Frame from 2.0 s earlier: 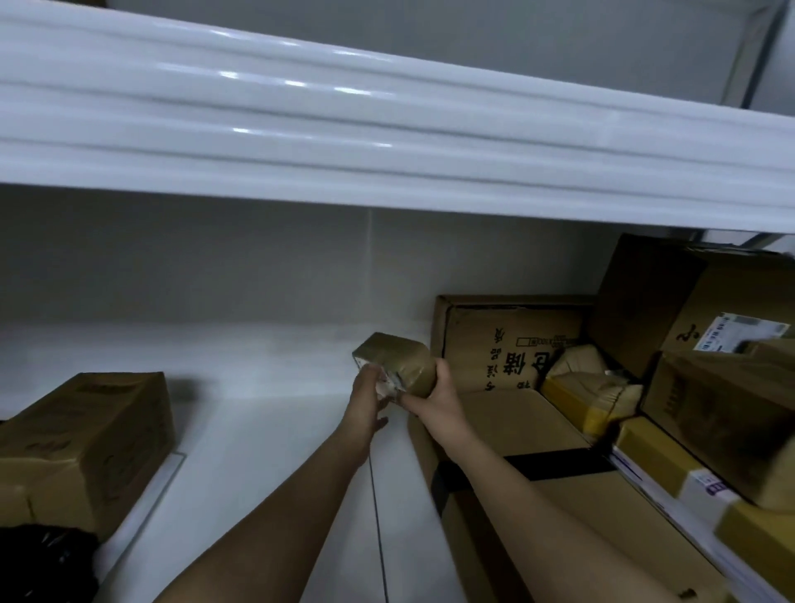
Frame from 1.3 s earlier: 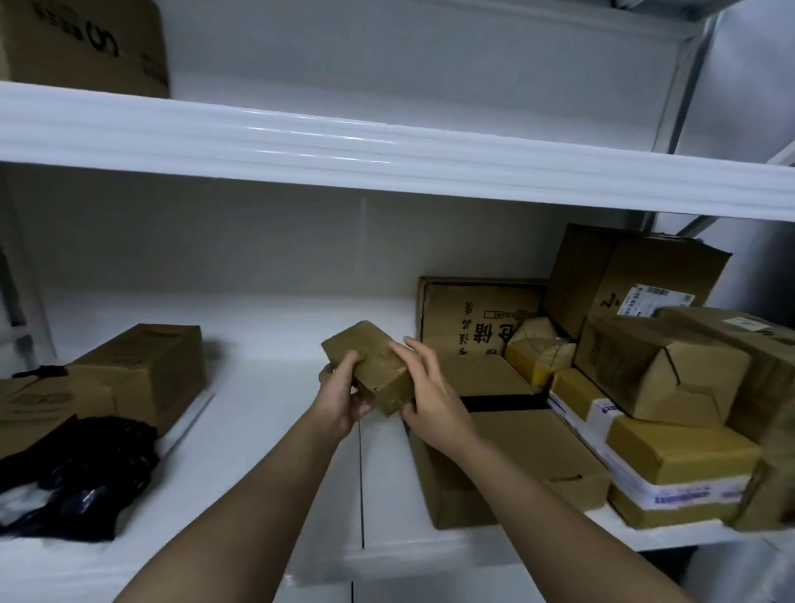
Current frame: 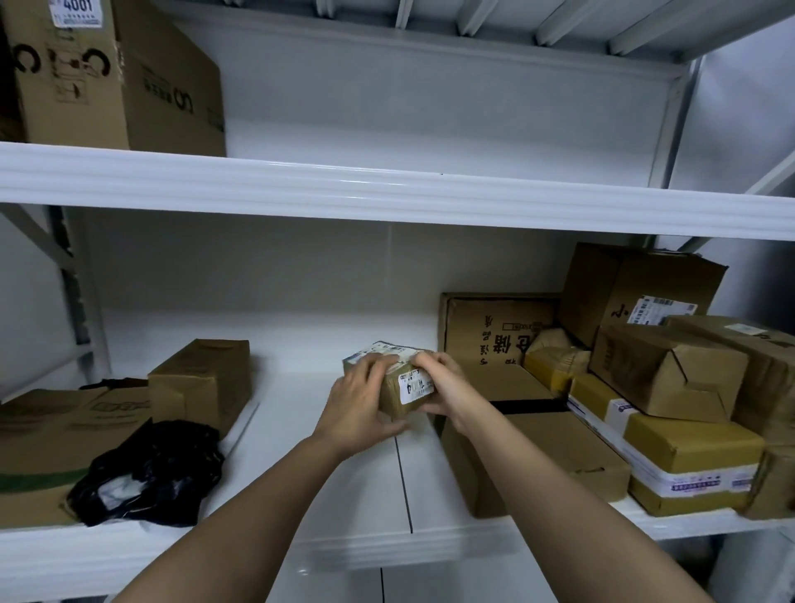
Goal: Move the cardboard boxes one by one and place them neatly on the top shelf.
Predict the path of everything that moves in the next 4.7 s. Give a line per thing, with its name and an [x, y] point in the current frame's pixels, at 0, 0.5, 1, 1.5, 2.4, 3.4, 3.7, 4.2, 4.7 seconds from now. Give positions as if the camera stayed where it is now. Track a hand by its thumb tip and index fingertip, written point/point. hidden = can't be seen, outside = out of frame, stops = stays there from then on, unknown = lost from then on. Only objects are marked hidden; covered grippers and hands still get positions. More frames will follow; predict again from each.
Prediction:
small taped cardboard box labeled 1004: [395, 379] [376, 343] [362, 320] [369, 265] outside outside outside outside outside
left hand: [408, 420]/[396, 357] [357, 326]/[368, 339] [337, 297]/[366, 311] [305, 228]/[350, 229] outside outside outside outside [84, 93]/[97, 77]
right hand: [408, 359]/[411, 360] [376, 373]/[385, 305] [378, 322]/[394, 277] [431, 233]/[403, 190] outside outside outside outside [145, 95]/[145, 108]

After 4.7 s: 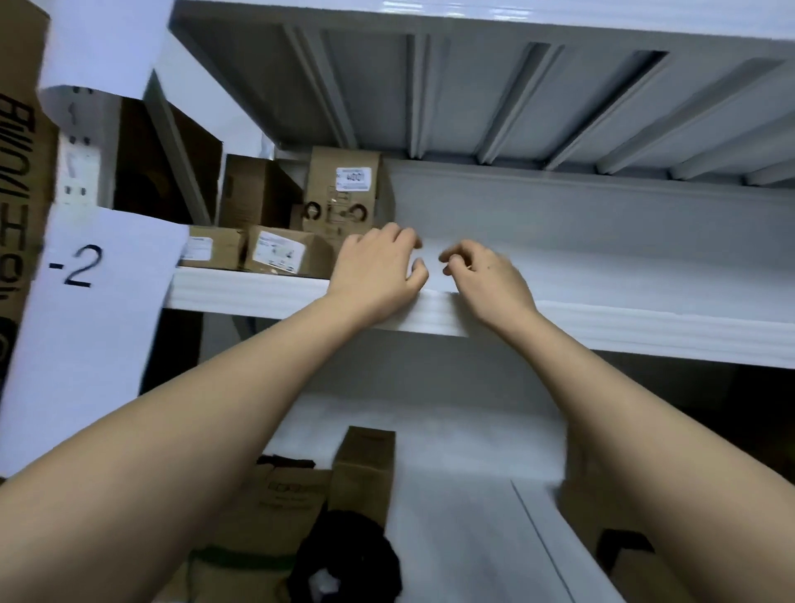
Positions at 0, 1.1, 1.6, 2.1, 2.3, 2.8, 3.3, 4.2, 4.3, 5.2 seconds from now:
flat cardboard box with black tape stripe: [615, 547] [615, 547] [615, 547] [648, 580] [651, 581] [643, 585] [644, 587] [653, 534] [641, 533] [578, 572]
left hand: [417, 253]/[415, 239] [719, 488]/[710, 436] [736, 575]/[688, 512] outside/[706, 570] outside/[704, 571] outside/[694, 575] outside/[676, 572] outside/[762, 527] outside/[751, 521] [623, 514]/[583, 509]
right hand: [456, 254]/[439, 259] [738, 475]/[721, 454] [772, 564]/[766, 537] outside/[784, 582] outside/[770, 580] outside outside outside outside [765, 601]/[724, 545]

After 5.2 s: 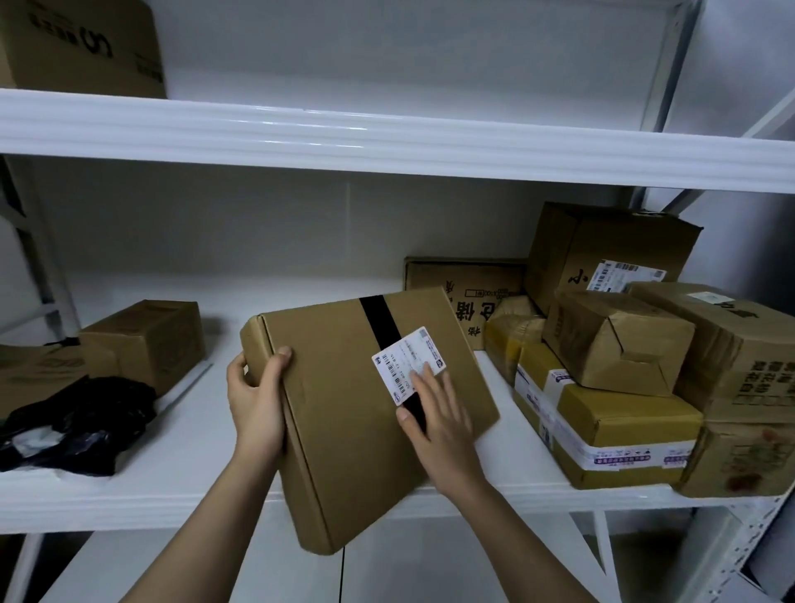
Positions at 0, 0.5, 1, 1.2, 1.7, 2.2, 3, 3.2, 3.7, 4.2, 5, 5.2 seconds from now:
flat cardboard box with black tape stripe: [366, 404] [367, 415] [383, 403] [382, 385] [368, 395] [366, 360] [399, 332] [390, 320] [373, 383] [311, 435] hidden hidden
left hand: [285, 346]/[261, 346] [244, 352]/[273, 356] [258, 324]/[287, 336] [274, 319]/[283, 323] [334, 359]/[319, 330] [387, 387]/[366, 342] [414, 334]/[376, 301] [336, 269]/[369, 277] [271, 309]/[303, 350] [220, 369]/[204, 420] [387, 365]/[486, 354] [493, 206]/[563, 229]
right hand: [395, 404]/[408, 365] [474, 376]/[508, 353] [496, 370]/[479, 379] [499, 364]/[488, 373] [486, 375]/[466, 391] [427, 354]/[441, 364] [409, 370]/[457, 317] [401, 389]/[443, 307] [385, 457]/[352, 353] [562, 451]/[620, 359] unknown

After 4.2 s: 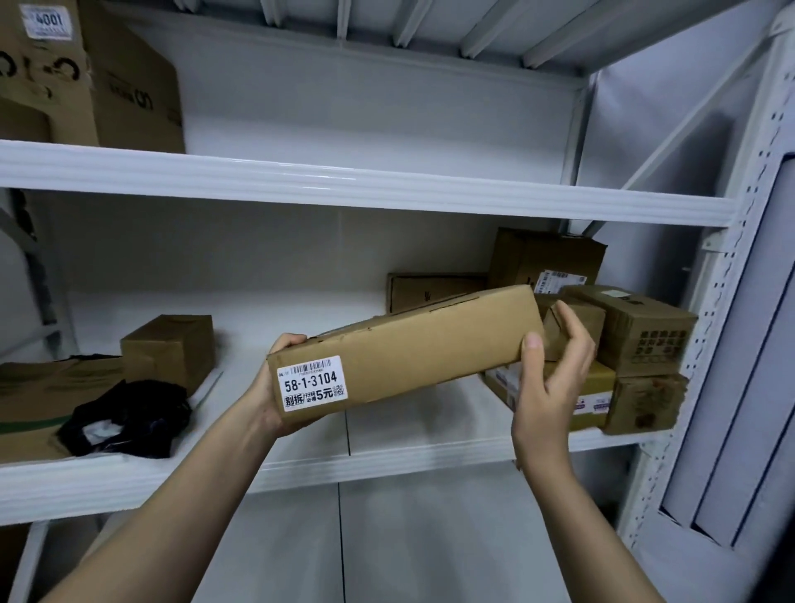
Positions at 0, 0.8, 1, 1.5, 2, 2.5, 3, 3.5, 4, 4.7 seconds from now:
flat cardboard box with black tape stripe: [407, 351] [539, 180] [607, 107] outside outside [666, 72] [633, 119] [616, 131] [616, 135] [617, 137]
left hand: [312, 338]/[318, 364] [472, 290]/[495, 302] [500, 230]/[527, 240] [537, 113]/[555, 130] [615, 76]/[618, 121] [679, 98]/[700, 138] [672, 123]/[648, 149] [647, 188]/[635, 185] [645, 183]/[634, 186] [655, 190]/[634, 195]
right hand: [536, 335]/[557, 299] outside outside outside [702, 18]/outside [722, 81]/[702, 81] [692, 129]/[680, 125] [632, 163]/[662, 149] [635, 176]/[657, 163] [638, 185]/[653, 170]

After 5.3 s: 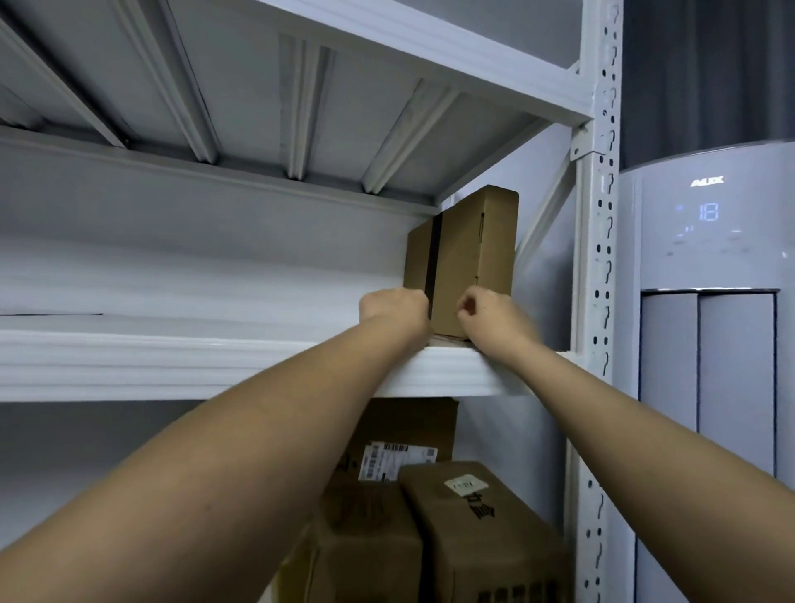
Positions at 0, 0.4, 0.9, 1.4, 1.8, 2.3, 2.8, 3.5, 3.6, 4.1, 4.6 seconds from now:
brown box printed with a power socket drawing: [363, 543] [363, 543] [363, 543] [363, 543] [343, 571] [291, 549] [176, 550] [129, 566] [111, 578] [94, 570] outside
left hand: [416, 313]/[412, 318] [353, 330]/[347, 329] [116, 550]/[158, 450] outside/[228, 524] [325, 576]/[300, 523] [273, 495]/[231, 500] [150, 490]/[140, 503] [34, 492]/[66, 561] [16, 503]/[35, 586] outside/[26, 571] outside
right hand: [460, 305]/[455, 306] [370, 324]/[371, 323] [150, 514]/[168, 452] [253, 557]/[288, 515] [353, 510]/[396, 497] [343, 476]/[336, 462] [192, 502]/[191, 451] [159, 494]/[215, 474] [128, 508]/[176, 493] [89, 505]/[190, 491] [60, 574]/[88, 547]

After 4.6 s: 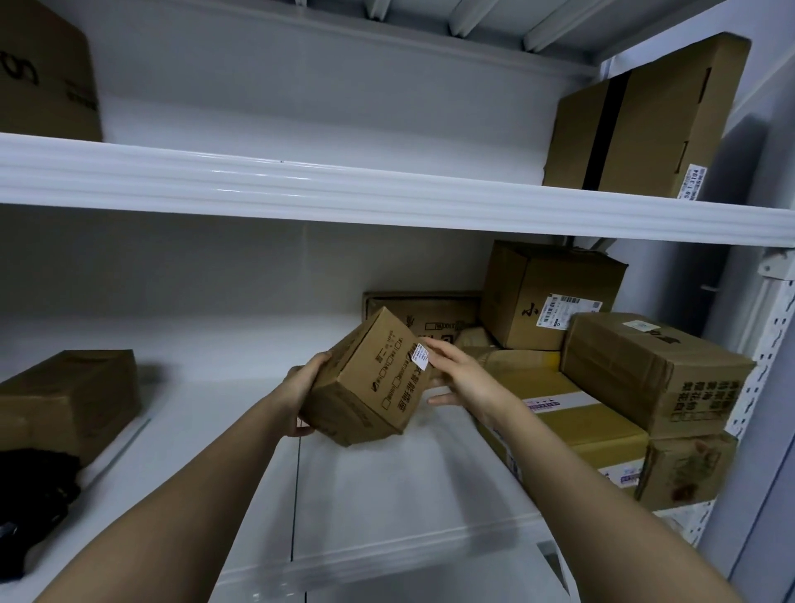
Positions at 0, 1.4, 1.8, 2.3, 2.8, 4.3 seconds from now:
brown box printed with a power socket drawing: [368, 377] [478, 2] outside outside [41, 83] outside
left hand: [332, 353]/[332, 373] [156, 20]/outside outside outside/[22, 26] outside/[7, 24] outside
right hand: [425, 348]/[419, 339] [560, 141]/[510, 145] outside outside [91, 46]/[96, 40] [112, 159]/[110, 165]

